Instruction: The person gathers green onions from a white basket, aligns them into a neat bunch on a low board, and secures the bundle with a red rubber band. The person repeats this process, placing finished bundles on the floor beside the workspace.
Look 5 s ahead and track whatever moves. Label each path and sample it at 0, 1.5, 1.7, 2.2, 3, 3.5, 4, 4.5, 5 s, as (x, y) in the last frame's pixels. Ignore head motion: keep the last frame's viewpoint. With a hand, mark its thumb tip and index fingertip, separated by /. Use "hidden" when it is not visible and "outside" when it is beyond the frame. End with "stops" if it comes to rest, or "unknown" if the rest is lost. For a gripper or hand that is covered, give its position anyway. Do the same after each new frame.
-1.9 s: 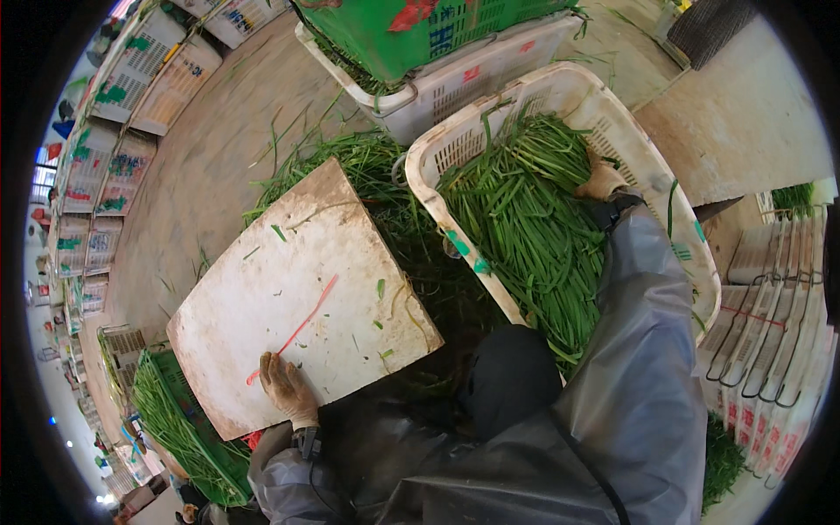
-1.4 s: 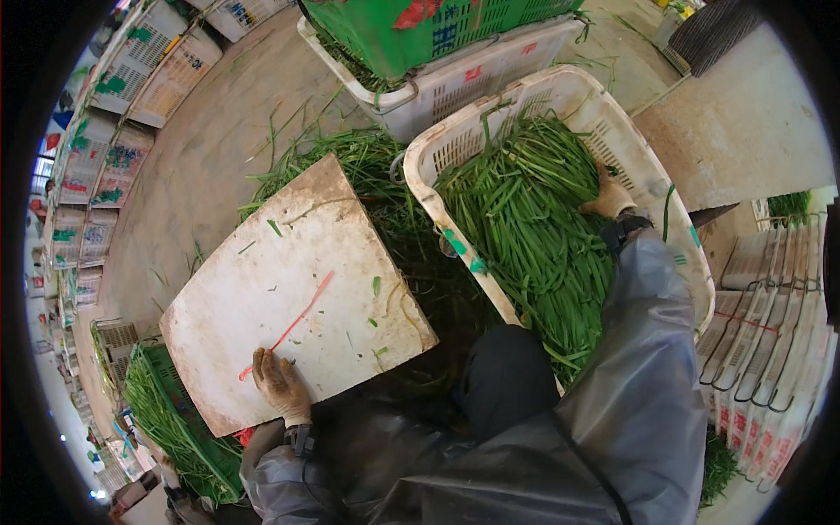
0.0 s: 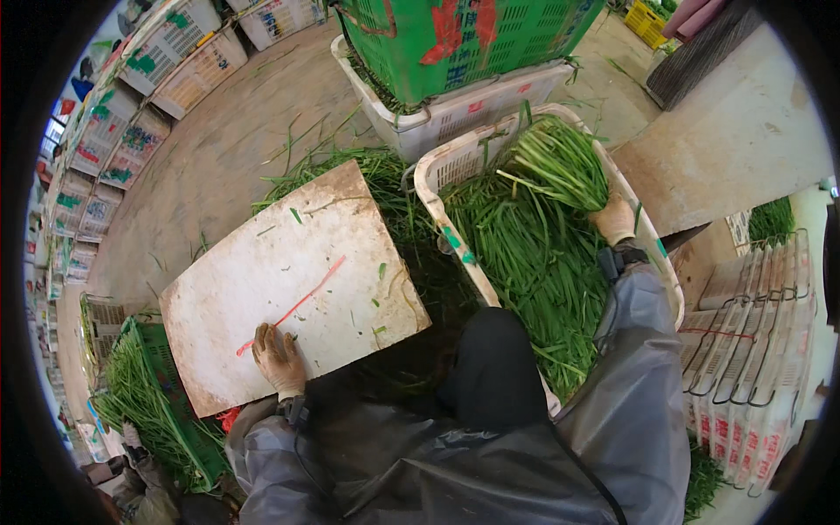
bunch of green onions: (562, 164) (551, 222) (547, 242) (538, 245) (523, 241) (585, 215) (685, 226) (720, 222) (697, 167)
right hand: (591, 213)/(609, 178) (496, 251)/(502, 189) (499, 262)/(490, 225) (486, 237)/(481, 215) (490, 245)/(480, 202) (577, 193)/(568, 161) (736, 168)/(732, 130) (781, 157)/(788, 152) unknown

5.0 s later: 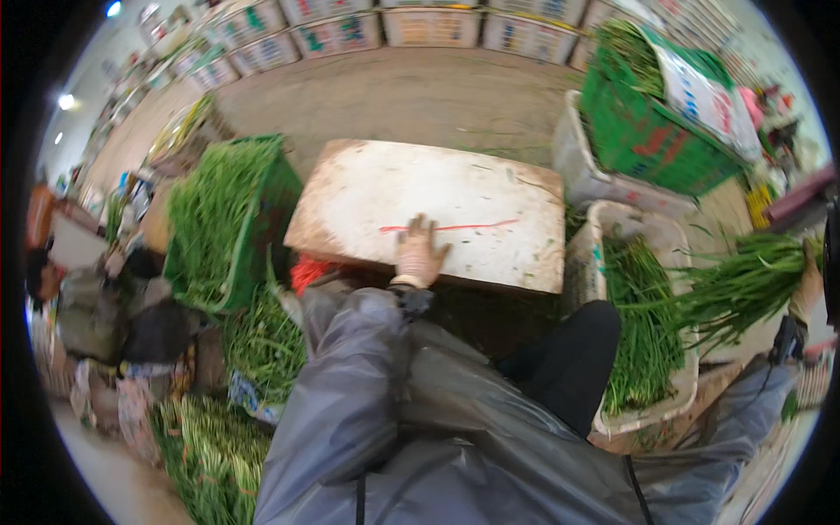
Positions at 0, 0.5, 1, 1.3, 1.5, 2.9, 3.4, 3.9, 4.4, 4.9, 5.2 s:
bunch of green onions: (742, 282) (661, 185) (517, 234) (521, 245) (521, 251) (533, 249) (529, 161) (537, 171) (533, 167) (538, 171) (523, 221)
left hand: (450, 245)/(431, 221) (512, 256)/(531, 282) (461, 246)/(516, 249) (485, 267)/(512, 279) (484, 268)/(511, 274) (524, 279)/(518, 263) (528, 222)/(523, 195) (532, 227)/(526, 195) (530, 222)/(526, 193) (539, 210)/(537, 187) (515, 193)/(525, 196)
right hand: (808, 250)/(809, 234) (698, 117)/(711, 94) (490, 288)/(490, 263) (491, 328)/(487, 294) (517, 309)/(527, 287) (507, 290)/(513, 272) (508, 276)/(554, 221) (525, 237)/(538, 196) (544, 231)/(545, 190) (549, 220)/(539, 196) (533, 227)/(521, 202)

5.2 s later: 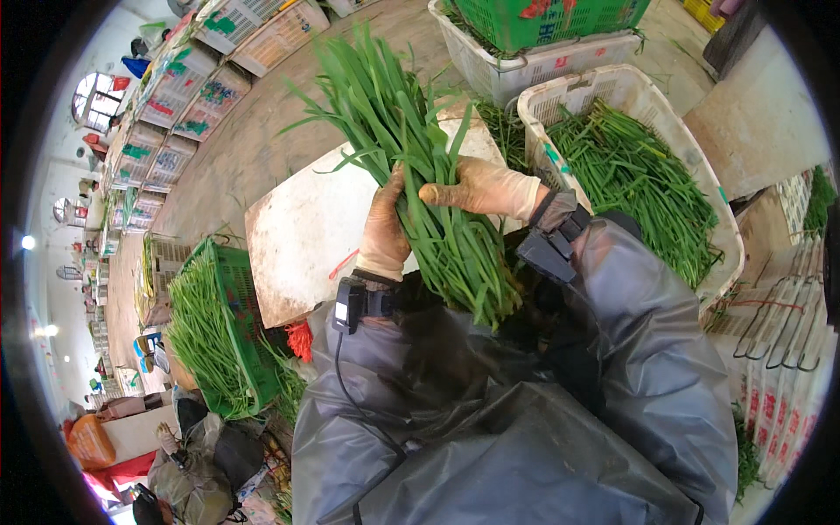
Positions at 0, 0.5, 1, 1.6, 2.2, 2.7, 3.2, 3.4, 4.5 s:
bunch of green onions: (423, 190) (421, 224) (413, 241) (337, 299) (333, 299) (321, 310) (333, 314) (336, 313) (357, 297)
left hand: (393, 167)/(415, 156) (428, 215)/(432, 200) (408, 232)/(414, 211) (289, 299)/(297, 249) (292, 305)/(295, 259) (275, 320)/(274, 276) (286, 321)/(286, 266) (288, 321)/(289, 263) (309, 292)/(323, 247)
right hand: (421, 204)/(413, 167) (417, 271)/(438, 226) (409, 285)/(420, 220) (494, 253)/(491, 242) (451, 301)/(452, 284) (512, 255)/(517, 244) (467, 273)/(434, 226) (459, 282)/(447, 270) (446, 280)/(453, 274)

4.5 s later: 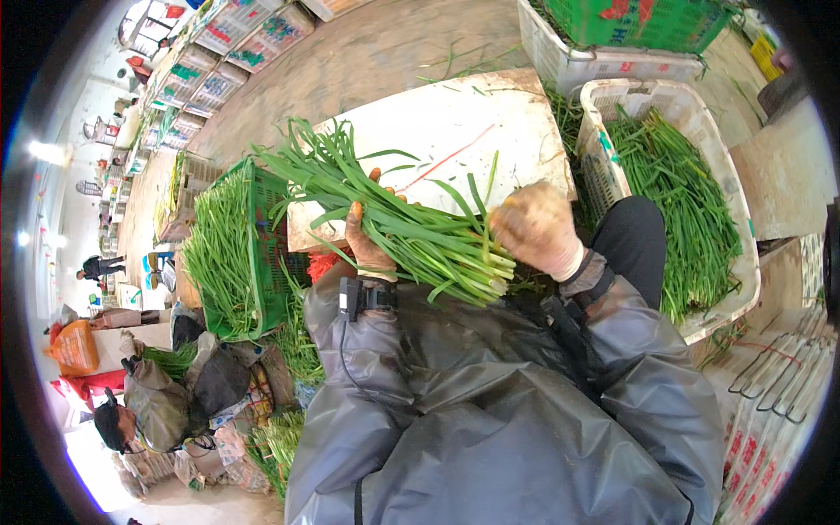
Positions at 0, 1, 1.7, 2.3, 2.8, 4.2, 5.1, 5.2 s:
bunch of green onions: (400, 226) (395, 225) (398, 225) (392, 225) (394, 226) (412, 219) (433, 210) (439, 213)
left hand: (355, 209)/(376, 173) (347, 218)/(373, 169) (360, 218)/(388, 169) (351, 219)/(381, 170) (351, 215)/(387, 171) (385, 202)/(407, 183) (415, 194)/(443, 179) (420, 195)/(440, 184)
right hand: (495, 222)/(504, 217) (489, 264)/(494, 255) (529, 196)/(522, 180) (552, 195)/(553, 196) (480, 248)/(462, 208) (484, 233)/(494, 208) (476, 241)/(470, 219) (489, 222)/(487, 185)

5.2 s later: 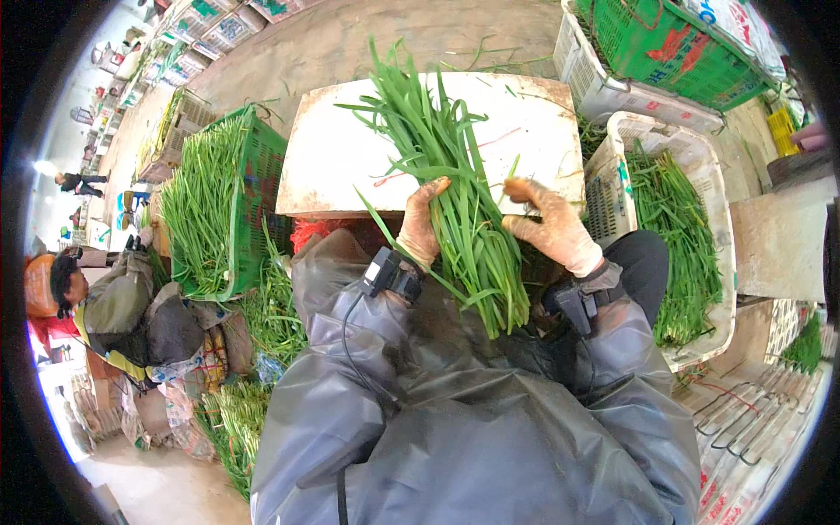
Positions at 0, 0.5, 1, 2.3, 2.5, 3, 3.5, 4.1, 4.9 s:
bunch of green onions: (453, 203) (466, 205) (481, 211) (420, 187) (421, 185) (427, 179) (412, 181) (408, 183) (419, 190)
left hand: (438, 181)/(459, 174) (453, 184)/(469, 179) (473, 204)/(489, 202) (387, 160)/(398, 152) (388, 161)/(401, 154) (425, 163)/(428, 158) (391, 160)/(399, 156) (390, 164)/(399, 155) (390, 162)/(405, 158)
right hand: (508, 224)/(510, 187) (510, 207)/(509, 197) (515, 166)/(512, 158) (547, 240)/(544, 240) (548, 228)/(545, 231) (506, 241)/(508, 226) (525, 245)/(529, 233) (495, 250)/(499, 191) (527, 225)/(529, 220)

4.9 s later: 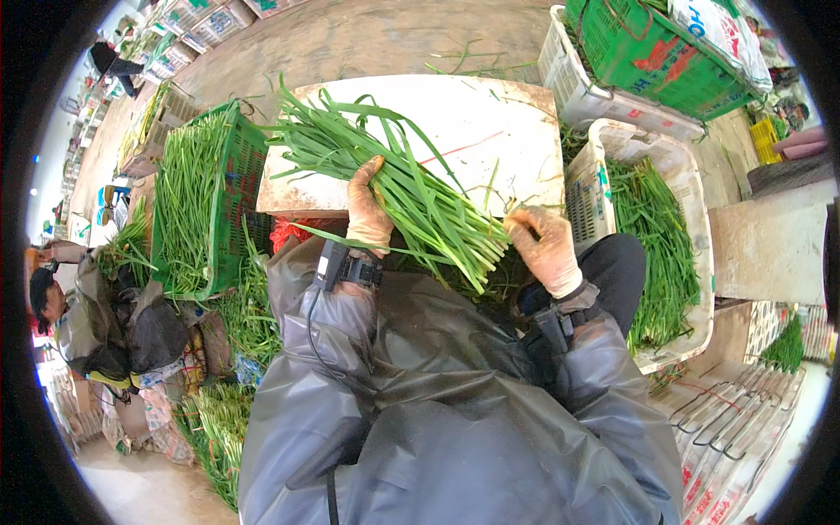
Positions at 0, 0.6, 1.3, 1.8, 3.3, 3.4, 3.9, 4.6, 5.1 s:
bunch of green onions: (400, 190) (388, 185) (423, 193) (430, 197) (473, 162) (474, 163) (474, 160) (479, 156) (482, 165)
yellowed onion leaf: hidden hidden hidden hidden hidden (482, 162) (481, 171) (533, 75) (550, 175)
left hand: (373, 161)/(388, 159) (362, 158)/(368, 156) (417, 161)/(428, 159) (417, 162)/(431, 161) (477, 221)/(475, 206) (477, 224)/(474, 208) (476, 224)/(477, 208) (486, 219)/(481, 209) (469, 218)/(475, 219)
right hand: (508, 227)/(510, 221) (556, 234)/(559, 236) (466, 242)/(464, 198) (471, 233)/(470, 202) (505, 163)/(499, 164) (496, 170)/(511, 169) (493, 178)/(492, 148) (558, 70)/(553, 59) (555, 207)/(555, 203)

